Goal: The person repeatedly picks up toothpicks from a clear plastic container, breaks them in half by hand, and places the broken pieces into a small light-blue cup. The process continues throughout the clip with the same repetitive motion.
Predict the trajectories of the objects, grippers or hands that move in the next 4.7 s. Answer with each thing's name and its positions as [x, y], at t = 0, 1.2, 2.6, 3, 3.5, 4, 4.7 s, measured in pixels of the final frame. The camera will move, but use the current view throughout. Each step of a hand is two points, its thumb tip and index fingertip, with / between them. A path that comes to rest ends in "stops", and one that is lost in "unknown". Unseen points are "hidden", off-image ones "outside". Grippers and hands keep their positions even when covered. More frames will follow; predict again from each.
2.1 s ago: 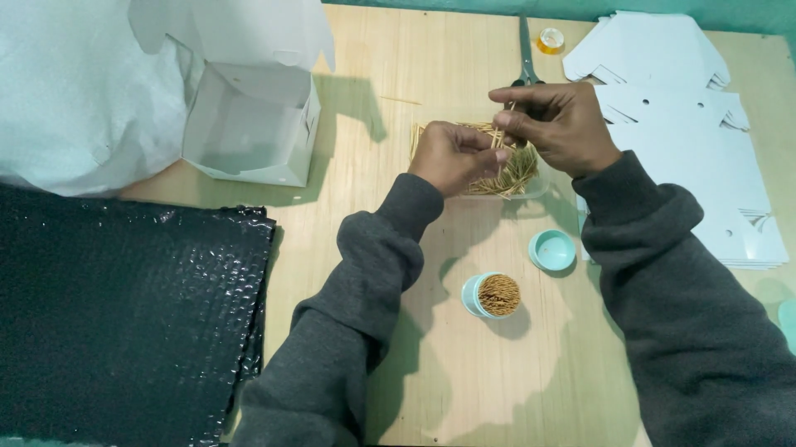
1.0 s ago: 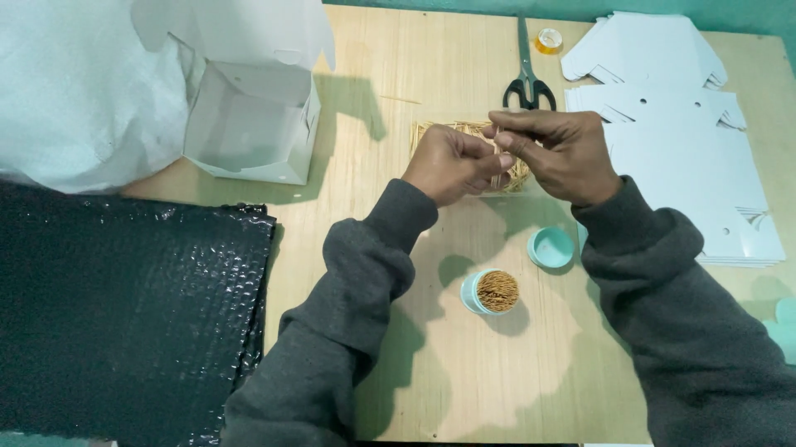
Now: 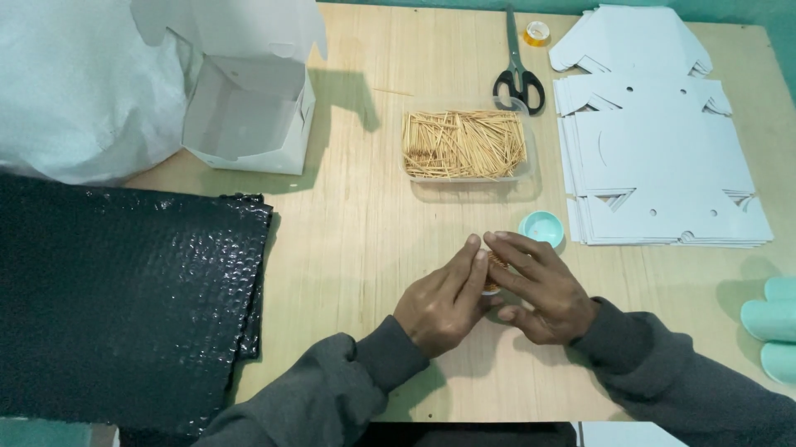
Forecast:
small bunch of toothpicks: hidden [480, 150] [475, 140] [476, 147] [493, 244] [489, 262] [489, 271]
left hand: [499, 294]/[486, 253] [485, 161]/[467, 130] [482, 160]/[462, 121] [485, 160]/[467, 118] [491, 250]/[486, 197] [512, 294]/[489, 240] [506, 294]/[492, 265]
right hand: [496, 317]/[479, 265] [485, 142]/[491, 151] [478, 132]/[475, 121] [474, 144]/[466, 117] [494, 235]/[489, 232] [496, 259]/[486, 266] [490, 270]/[481, 270]

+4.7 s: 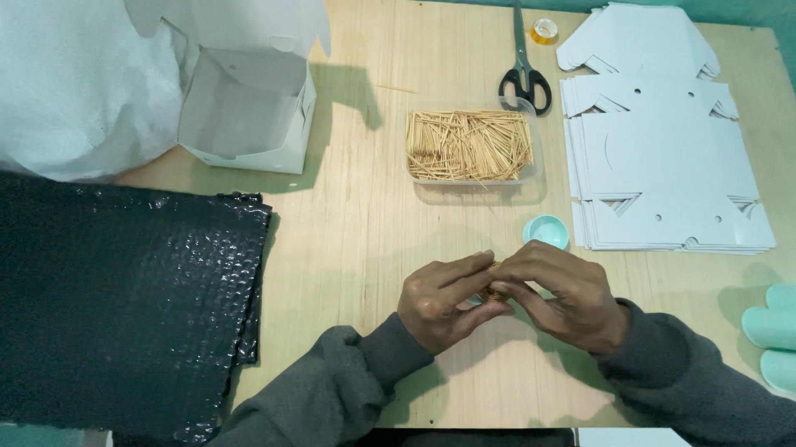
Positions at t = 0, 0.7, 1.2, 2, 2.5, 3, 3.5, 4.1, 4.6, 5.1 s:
small bunch of toothpicks: hidden hidden hidden [470, 158] [499, 122] [491, 119] [495, 120] [503, 202] [496, 263] hidden
left hand: [510, 303]/[497, 272] [512, 303]/[494, 260] [509, 305]/[489, 274] [463, 170]/[464, 159] [494, 142]/[476, 100] [500, 136]/[477, 109] [492, 131]/[467, 101] [514, 218]/[494, 164] [510, 308]/[495, 254] [519, 272]/[491, 216]
right hand: [495, 279]/[487, 280] [492, 288]/[491, 286] [503, 345]/[517, 275] [479, 148]/[488, 158] [488, 122]/[493, 123] [488, 114]/[488, 101] [492, 104]/[501, 96] [506, 198]/[505, 178] [495, 295]/[491, 273] [505, 198]/[507, 188]

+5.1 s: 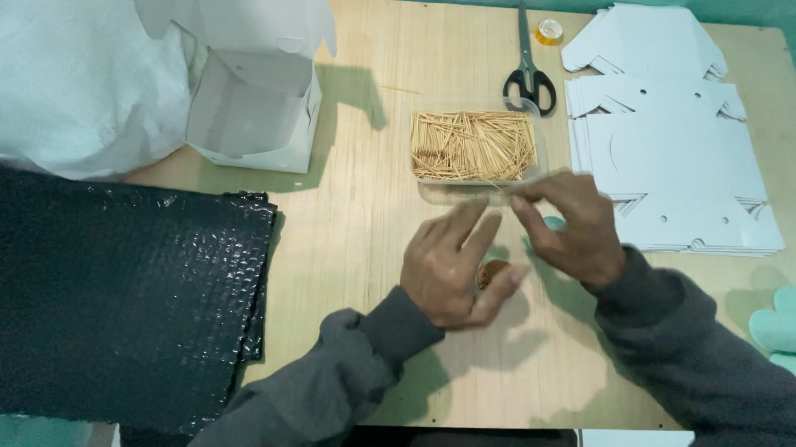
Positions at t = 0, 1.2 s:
left hand: [524, 277]/[497, 220] [509, 149]/[494, 122]
right hand: [511, 202]/[513, 191] [494, 124]/[493, 117]

